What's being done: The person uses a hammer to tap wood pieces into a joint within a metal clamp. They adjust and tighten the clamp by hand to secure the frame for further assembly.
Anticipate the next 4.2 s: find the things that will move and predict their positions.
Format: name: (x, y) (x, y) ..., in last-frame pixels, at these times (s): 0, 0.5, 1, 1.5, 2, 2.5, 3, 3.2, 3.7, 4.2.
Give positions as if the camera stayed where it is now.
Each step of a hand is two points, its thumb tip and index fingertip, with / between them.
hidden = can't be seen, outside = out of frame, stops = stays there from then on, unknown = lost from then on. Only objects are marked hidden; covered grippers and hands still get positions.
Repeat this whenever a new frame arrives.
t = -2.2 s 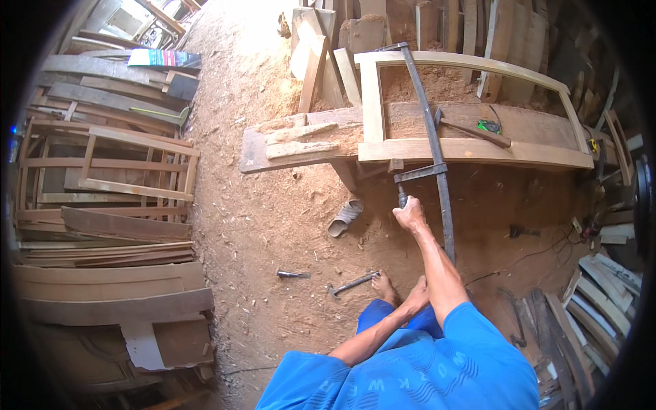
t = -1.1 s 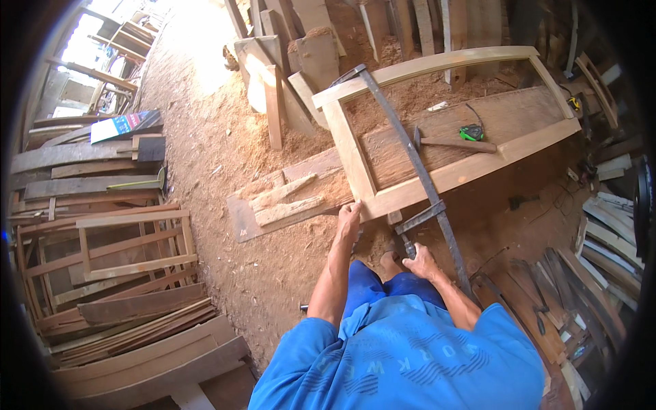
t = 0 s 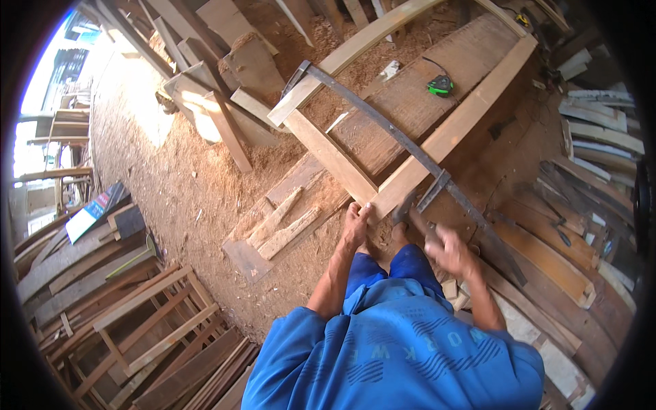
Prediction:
hammer with wooden handle: (418, 221) (401, 245) (404, 253) (406, 253) (406, 239) (399, 215) (401, 217) (401, 223) (421, 223) (428, 124)
light wooden rectangular frame: (456, 125) (447, 139) (447, 144) (447, 144) (458, 131) (456, 134) (456, 130) (457, 133) (455, 134) (461, 121)
left hand: (367, 205)/(369, 205) (361, 215)/(358, 217) (362, 220)/(361, 220) (360, 218)/(365, 216) (369, 214)/(372, 209) (375, 213)/(376, 214) (373, 211)/(373, 215) (374, 212)/(374, 216) (372, 208)/(374, 206) (365, 202)/(364, 210)
right hand: (430, 243)/(436, 236) (400, 239)/(395, 240) (398, 233)/(395, 238) (404, 238)/(400, 243) (409, 263)/(415, 250) (403, 243)/(413, 236) (402, 243)/(411, 232) (407, 242)/(418, 234) (419, 247)/(430, 242) (438, 159)/(442, 135)

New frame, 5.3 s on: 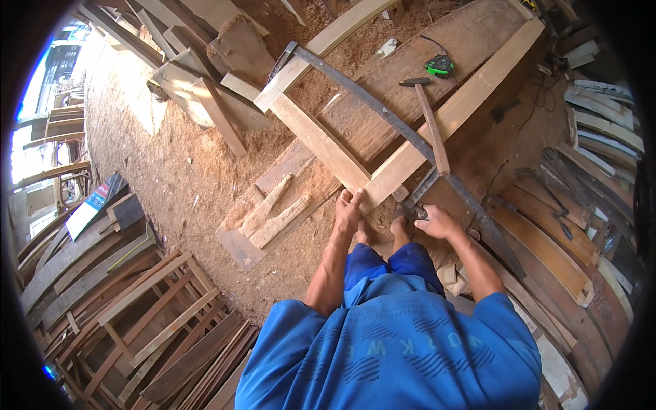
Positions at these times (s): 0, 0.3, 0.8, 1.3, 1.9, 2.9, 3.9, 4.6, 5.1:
hammer with wooden handle: (429, 121) (429, 121) (425, 111) (416, 234) (400, 241) (401, 236) (402, 204) (410, 183) (428, 103)
light wooden rectangular frame: (458, 109) (459, 108) (458, 106) (453, 116) (441, 133) (440, 132) (460, 114) (464, 113) (464, 110)
right hand: (419, 220)/(424, 216) (418, 224)/(425, 221) (431, 136)/(444, 120) (434, 259)/(423, 245) (396, 216)/(392, 222) (399, 214)/(393, 227) (414, 228)/(416, 210) (424, 209)/(426, 198) (441, 136)/(442, 111)

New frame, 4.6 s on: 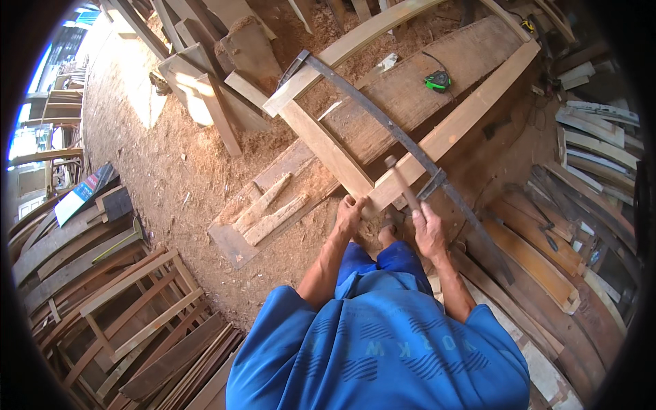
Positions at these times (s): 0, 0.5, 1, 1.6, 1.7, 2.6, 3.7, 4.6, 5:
hammer with wooden handle: (404, 187) (424, 113) (423, 109) (434, 120) (434, 120) (434, 120) (394, 201) (434, 128) (434, 128)
long metal bar clamp: (415, 150) (415, 150) (415, 150) (417, 150) (412, 151) (400, 133) stops
light wooden rectangular frame: (456, 125) (457, 122) (463, 116) (464, 120) (459, 122) (455, 121) (454, 123) (463, 108) (456, 125)
left hand: (365, 196)/(363, 197) (349, 198)/(356, 200) (353, 195)/(357, 195) (368, 196)/(365, 192) (367, 197)/(365, 194) (364, 201)/(362, 196) (367, 193)/(365, 191) (362, 196)/(360, 192) (370, 201)/(366, 195)
right hand: (416, 211)/(418, 202) (434, 146)/(436, 123) (430, 133)/(435, 120) (423, 230)/(425, 224) (418, 235)/(418, 236) (430, 201)/(437, 193) (408, 216)/(408, 206) (430, 131)/(431, 141) (442, 141)/(448, 139)

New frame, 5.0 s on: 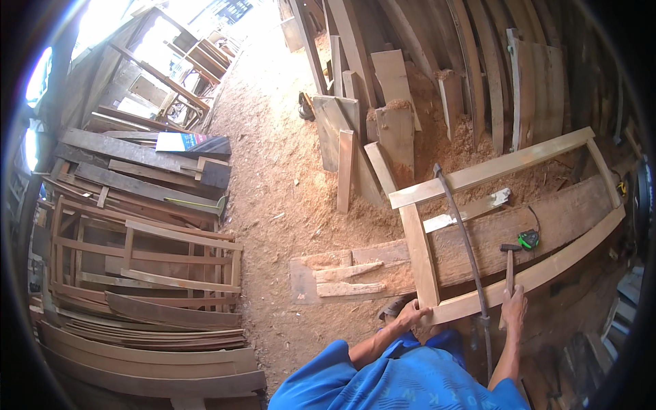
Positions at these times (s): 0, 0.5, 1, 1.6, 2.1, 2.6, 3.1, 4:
long metal bar clamp: (474, 266) (474, 266) (474, 266) (474, 266) (474, 266) (474, 266) (484, 281) (490, 285)
right hand: (510, 291)/(515, 291) (437, 301)/(448, 291) (436, 311)/(445, 295) (436, 310)/(445, 297) (478, 289)/(489, 277) (463, 329)/(470, 326) (482, 309)/(484, 309) (476, 315)/(475, 320)

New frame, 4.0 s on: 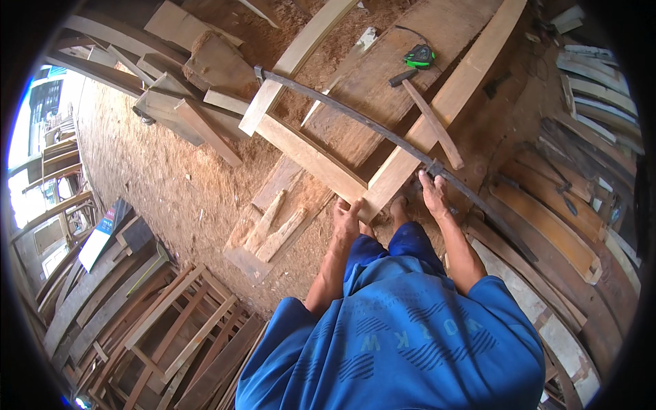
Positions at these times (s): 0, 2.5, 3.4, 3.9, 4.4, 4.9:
long metal bar clamp: (402, 143) (414, 155) (409, 152) stops
left hand: (361, 200)/(356, 190) (354, 199)/(355, 194) (365, 223)/(370, 218) (352, 211)/(382, 196) (357, 206)/(377, 190) (359, 208)/(379, 192)
right hand: (421, 171)/(425, 175) (409, 177)/(412, 193) (410, 177)/(416, 190) (411, 180)/(417, 191) (412, 181)/(416, 183) (406, 204)/(414, 203)

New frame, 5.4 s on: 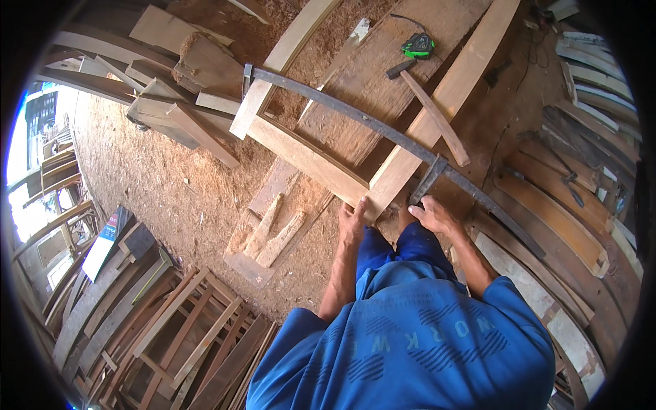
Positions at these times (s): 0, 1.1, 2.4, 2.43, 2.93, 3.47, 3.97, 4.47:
long metal bar clamp: (410, 146) (395, 136) (388, 133) (386, 132) (397, 134) (402, 141) stops
light wooden rectangular frame: (448, 98) (445, 101) (409, 122) (405, 120) (399, 122) (406, 120) (422, 127) (433, 125)
left hand: (364, 198)/(364, 195) (365, 198)/(362, 193) (362, 234)/(378, 212) (364, 234)/(380, 212) (372, 228)/(384, 211) (365, 217)/(382, 197) (365, 210)/(367, 195) (272, 134)/(241, 128)
right hand: (410, 208)/(421, 205) (413, 210)/(423, 206) (419, 216)/(420, 209) (419, 215)/(420, 208) (416, 212)/(421, 213) (411, 230)/(419, 217) (403, 209)/(399, 191) (392, 200)/(386, 197)

